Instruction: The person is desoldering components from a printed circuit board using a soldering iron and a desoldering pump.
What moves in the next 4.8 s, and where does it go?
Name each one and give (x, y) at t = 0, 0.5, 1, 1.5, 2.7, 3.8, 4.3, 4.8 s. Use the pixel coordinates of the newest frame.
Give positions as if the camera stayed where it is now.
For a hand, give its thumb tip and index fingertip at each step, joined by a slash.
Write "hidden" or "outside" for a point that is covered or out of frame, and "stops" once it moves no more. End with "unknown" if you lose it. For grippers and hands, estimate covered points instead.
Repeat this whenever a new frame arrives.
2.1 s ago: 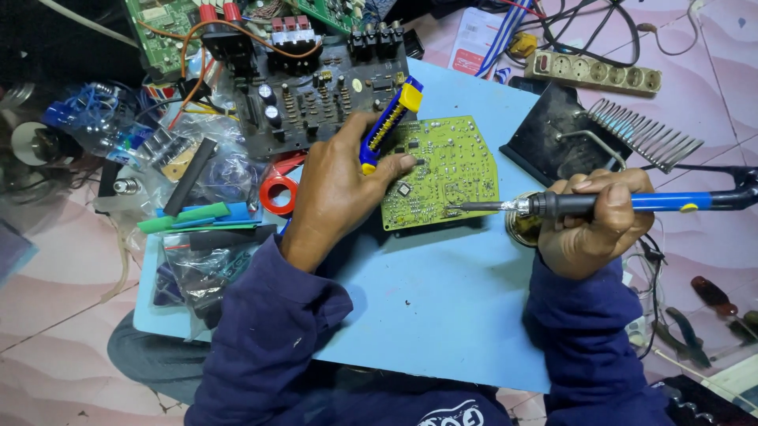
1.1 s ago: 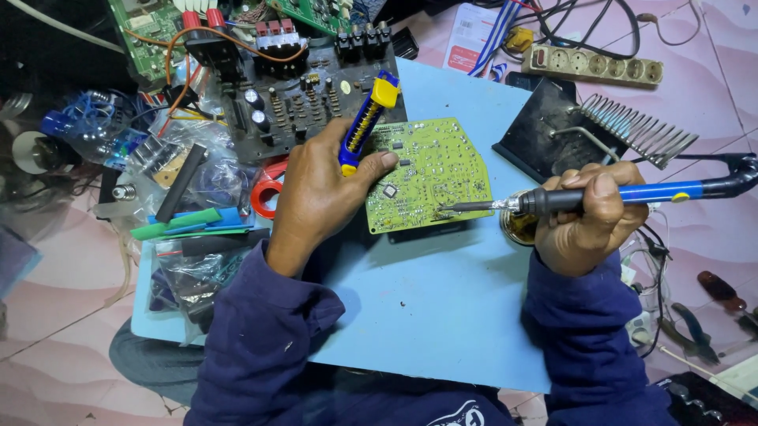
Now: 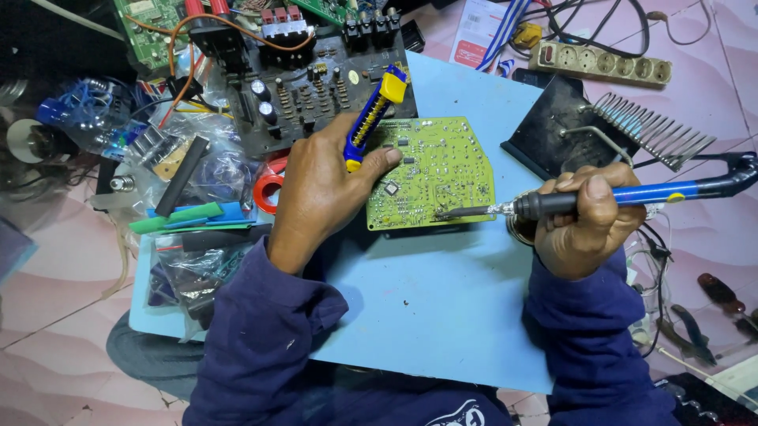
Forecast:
blue and black soldering iron: (598, 199) (596, 200) (569, 194) (569, 205) (526, 284) (532, 280) stops
blue and yellow desoldering pump: (364, 129) (364, 130) (362, 128) (362, 127) (363, 127) (276, 98) (223, 137) (223, 124)
yellow-green circuit board: (429, 173) (429, 174) (420, 176) (417, 178) (418, 187) stops
left hand: (395, 155)/(374, 129) (397, 156)/(372, 130) (395, 157)/(368, 128) (390, 157)/(365, 121) (392, 163)/(351, 124) (335, 121)/(304, 60) (148, 142)/(269, 148) (240, 131)/(264, 83)
right hand: (597, 185)/(588, 194) (594, 183)/(590, 196) (566, 180)/(554, 188) (566, 190)/(555, 198) (521, 267)/(513, 287) (527, 267)/(534, 269) stops

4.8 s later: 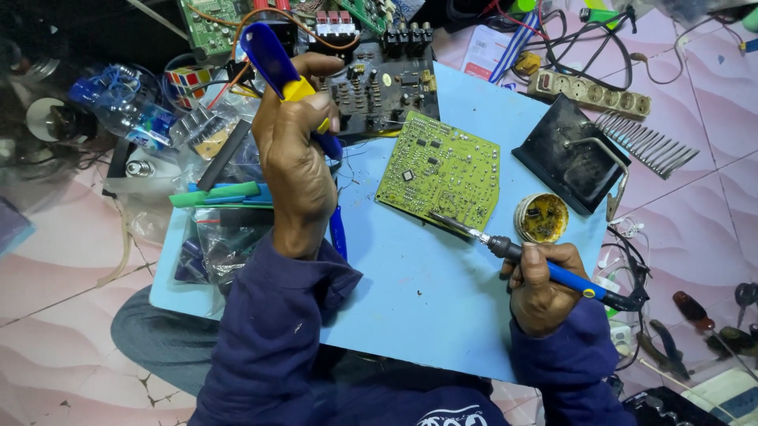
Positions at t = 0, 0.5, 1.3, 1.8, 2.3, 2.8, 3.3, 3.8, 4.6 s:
blue and black soldering iron: (537, 264) (533, 264) (533, 274) (531, 274) (571, 272) (576, 191) (555, 196) (585, 197) (570, 217)
blue and yellow desoldering pump: (302, 101) (321, 107) (353, 157) (358, 182) (331, 152) (321, 74) (355, 80) (375, 92) (417, 119)
left hand: (317, 106)/(339, 69) (362, 122)/(344, 103) (383, 151)/(362, 145) (392, 180)/(381, 175) (348, 143)/(346, 135) (324, 65)/(365, 66) (413, 89)/(397, 52) (424, 104)/(395, 74) (425, 153)/(405, 121)
right hand: (533, 252)/(539, 254) (528, 253)/(535, 254) (525, 254)/(523, 255) (522, 260)/(526, 262) (579, 270)/(580, 263) (586, 205)/(584, 169) (547, 225)/(553, 181) (595, 204)/(604, 190) (567, 201)/(561, 207)

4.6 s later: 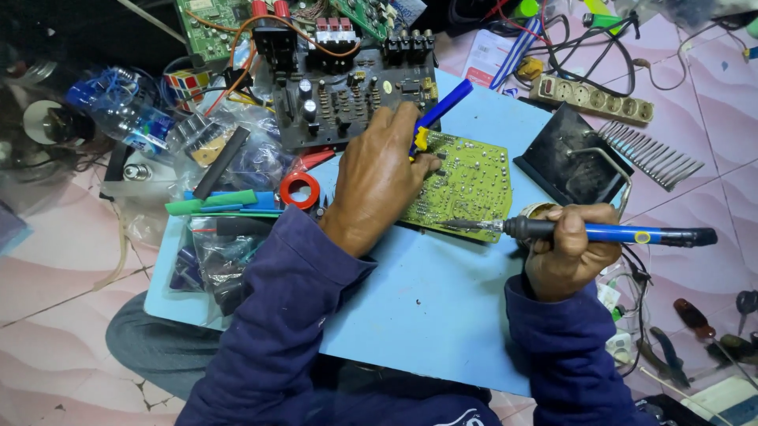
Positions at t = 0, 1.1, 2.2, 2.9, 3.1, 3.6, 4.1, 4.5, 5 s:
blue and black soldering iron: (577, 231) (572, 227) (567, 215) stops
blue and yellow desoldering pump: (424, 128) (426, 128) (426, 129) (427, 130) (406, 113) (217, 270) (344, 249) (397, 240) (404, 225)
left hand: (431, 162)/(412, 130) (429, 156)/(416, 125) (430, 156)/(420, 120) (431, 159)/(420, 120) (418, 131)/(405, 85) (189, 264)/(153, 214) unknown
right hand: (574, 214)/(568, 220) (573, 212)/(568, 220) (568, 196)/(546, 202) (565, 190)/(545, 200) (565, 186)/(545, 198) (567, 184)/(548, 196) (565, 191)/(549, 205) stops

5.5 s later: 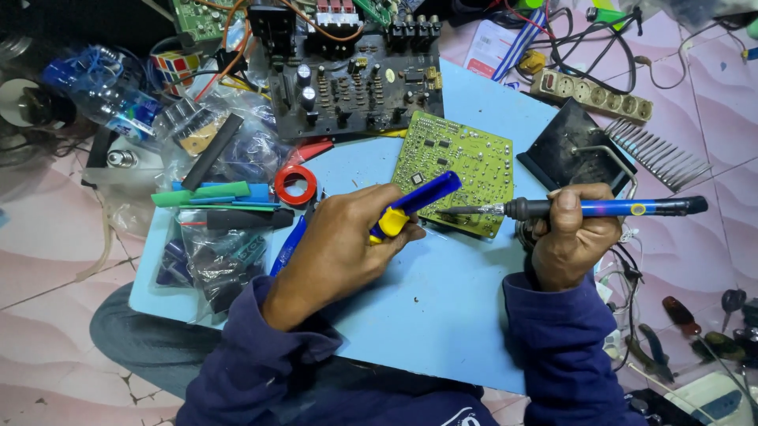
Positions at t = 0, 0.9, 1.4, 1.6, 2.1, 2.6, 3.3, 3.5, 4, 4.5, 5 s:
blue and yellow desoldering pump: (394, 218) (407, 212) (414, 211) (415, 210) (416, 209) (417, 210) (412, 206) (415, 210) (420, 211) (403, 199) (402, 199)
left hand: (415, 236)/(408, 215) (405, 223)/(401, 210) (407, 228)/(405, 210) (408, 228)/(403, 212) (408, 227)/(404, 211) (407, 225)/(405, 209) (407, 226)/(404, 201) (409, 228)/(403, 209) (410, 226)/(407, 209) (396, 214)/(395, 190) (391, 215)/(391, 187)

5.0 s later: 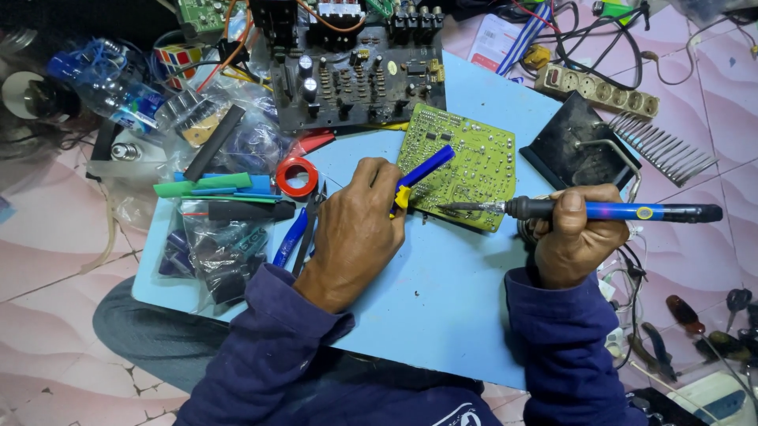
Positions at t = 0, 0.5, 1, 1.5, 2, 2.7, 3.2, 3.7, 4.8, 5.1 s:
blue and yellow desoldering pump: (404, 192) (391, 181) (391, 182) (391, 182) (392, 182) (391, 180) (390, 180) (245, 210) (341, 196) (350, 205)
left hand: (392, 208)/(393, 179) (384, 193)/(381, 174) (384, 193)/(381, 175) (385, 194)/(382, 176) (386, 193)/(382, 176) (386, 194)/(381, 175) (387, 193)/(382, 173) (320, 204)/(266, 190) (371, 177)/(362, 177) (382, 184)/(371, 186)
right hand: (577, 194)/(568, 205) (577, 194)/(570, 203) (578, 194)/(570, 203) (576, 192)/(567, 202) (576, 193)/(569, 202) (574, 192)/(565, 202) (573, 192)/(565, 201) (571, 185)/(563, 197) (564, 178)/(547, 189) (564, 178)/(546, 190)

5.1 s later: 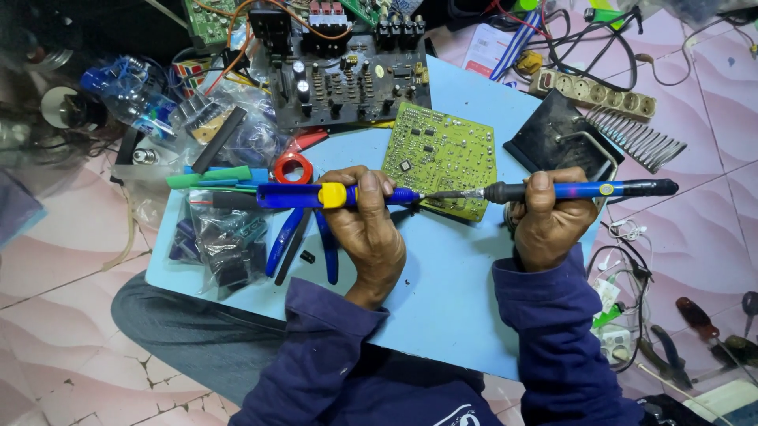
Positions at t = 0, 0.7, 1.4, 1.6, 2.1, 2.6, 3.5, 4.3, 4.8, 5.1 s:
blue and yellow desoldering pump: (338, 195) (338, 196) (291, 108) (276, 121) (274, 126) (278, 118) (284, 126) (332, 179) (384, 208) (394, 218)
left hand: (366, 176)/(356, 178) (365, 176)/(353, 181) (286, 105)/(333, 129) (296, 122)/(313, 117) (298, 125)/(303, 109) (314, 131)/(308, 115) (318, 127)/(320, 116) (366, 172)/(352, 155) (375, 226)/(373, 197) (391, 227)/(389, 199)
right hand: (543, 170)/(529, 182) (545, 171)/(530, 184) (553, 176)/(538, 186) (556, 176)/(540, 185) (552, 176)/(536, 185) (553, 178)/(544, 188) (548, 177)/(534, 185) (551, 175)/(545, 184) (555, 171)/(536, 182) (555, 172)/(537, 183)

